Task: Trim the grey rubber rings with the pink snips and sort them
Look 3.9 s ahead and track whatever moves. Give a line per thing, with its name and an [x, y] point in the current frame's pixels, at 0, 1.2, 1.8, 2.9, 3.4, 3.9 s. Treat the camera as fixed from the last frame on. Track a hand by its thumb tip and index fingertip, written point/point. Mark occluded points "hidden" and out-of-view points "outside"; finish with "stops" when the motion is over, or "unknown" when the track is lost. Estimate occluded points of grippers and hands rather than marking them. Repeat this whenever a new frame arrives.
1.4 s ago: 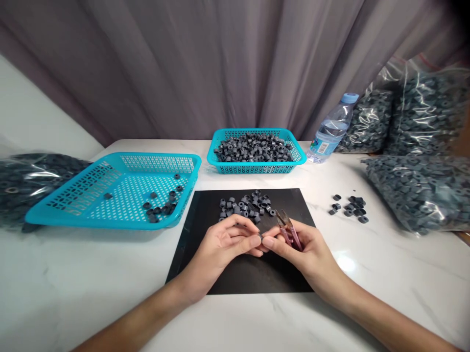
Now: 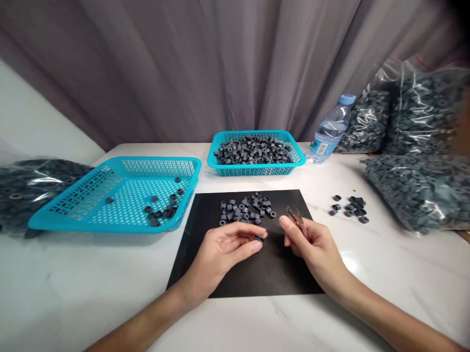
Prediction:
pink snips: [298, 223] [292, 214] [302, 204] [285, 229] stops
grey rubber ring: hidden hidden [280, 215] [258, 249] [254, 245] [256, 245]
left hand: [264, 246]/[267, 237] [172, 203]/[170, 200] [169, 188]/[169, 181] [265, 250]/[265, 249] [262, 252]/[263, 243] [261, 251]/[265, 240]
right hand: [284, 219]/[289, 241] [276, 213]/[291, 229] [281, 210]/[287, 227] [270, 228]/[289, 246] [270, 230]/[288, 248] [270, 234]/[283, 251]

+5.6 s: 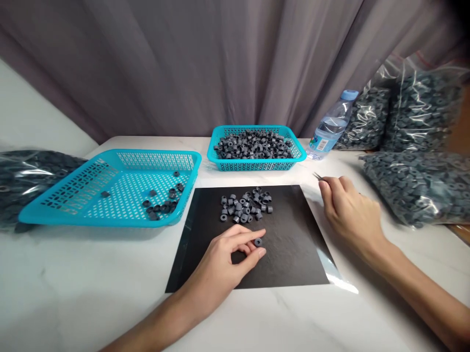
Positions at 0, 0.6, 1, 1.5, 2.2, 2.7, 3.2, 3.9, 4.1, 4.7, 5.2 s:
pink snips: [320, 178] [271, 228] [268, 232] stops
grey rubber ring: [258, 242] [256, 232] stops
left hand: [264, 250]/[270, 234] [256, 236]/[265, 221] [257, 236]/[266, 222] [257, 237]/[265, 224] [258, 238]/[267, 227] [259, 236]/[260, 229] [261, 236]/[262, 229] [257, 231]/[262, 222] [255, 230]/[261, 222] [257, 231]/[263, 228] [258, 232]/[264, 228]
right hand: [320, 187]/[324, 183] [283, 236]/[268, 214] [280, 241]/[264, 220] [276, 239]/[264, 218] [278, 237]/[264, 219] [278, 237]/[265, 219] [280, 239]/[266, 219] [281, 236]/[266, 216] stops

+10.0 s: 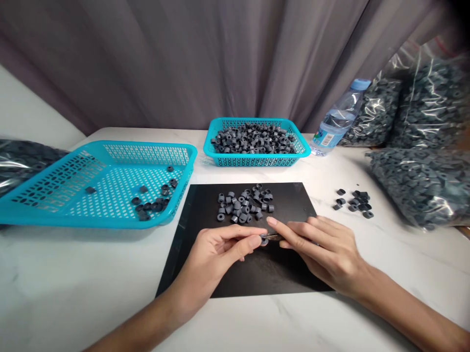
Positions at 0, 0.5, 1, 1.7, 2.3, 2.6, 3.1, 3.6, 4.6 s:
pink snips: [273, 237] [280, 232] [278, 231] [276, 232] [275, 230] [279, 225] [278, 223] [283, 207] [281, 231]
grey rubber ring: [264, 241] [264, 239] [259, 238] [260, 234] [260, 234] [260, 235] [260, 240] [260, 242] [252, 234]
left hand: [262, 238]/[268, 233] [263, 239]/[270, 233] [259, 233]/[263, 229] [258, 231]/[260, 229] [260, 234]/[261, 227] [258, 234]/[260, 230] [264, 247]/[265, 235] [263, 251]/[268, 236] [257, 240]/[255, 229]
right hand: [285, 238]/[272, 221] [293, 234]/[278, 217] [292, 235]/[276, 217] [288, 238]/[272, 219] [288, 236]/[273, 216] [289, 232]/[275, 213] [288, 230]/[275, 211] [287, 218]/[279, 203] [283, 228]/[270, 213]

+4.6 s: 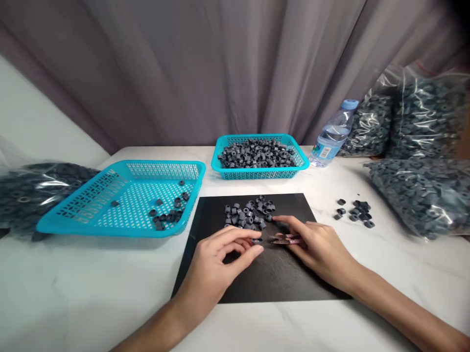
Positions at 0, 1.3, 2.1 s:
left hand: [261, 247]/[260, 237] [187, 185]/[182, 176] [171, 198]/[171, 198]
right hand: [287, 237]/[274, 222] [287, 234]/[280, 226] [292, 235]/[282, 232]

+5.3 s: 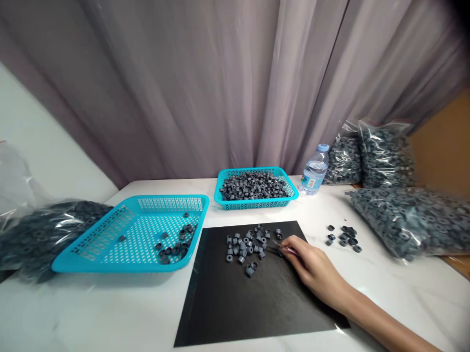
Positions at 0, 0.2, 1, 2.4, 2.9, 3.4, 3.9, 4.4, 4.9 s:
pink snips: [283, 251] [287, 249] [293, 270] [294, 265] [290, 262] [293, 258] [290, 259] [291, 262] [290, 232]
grey rubber ring: hidden hidden [280, 281] [277, 278] [277, 272] [275, 273] [274, 268] [276, 271] [206, 222]
right hand: [288, 250]/[286, 256] [288, 248]/[286, 252] [283, 273]/[285, 285] [282, 271]/[285, 281] [280, 267]/[290, 285] [281, 264]/[287, 276] [281, 270]/[284, 279] [281, 272]/[283, 285] [291, 234]/[286, 231]

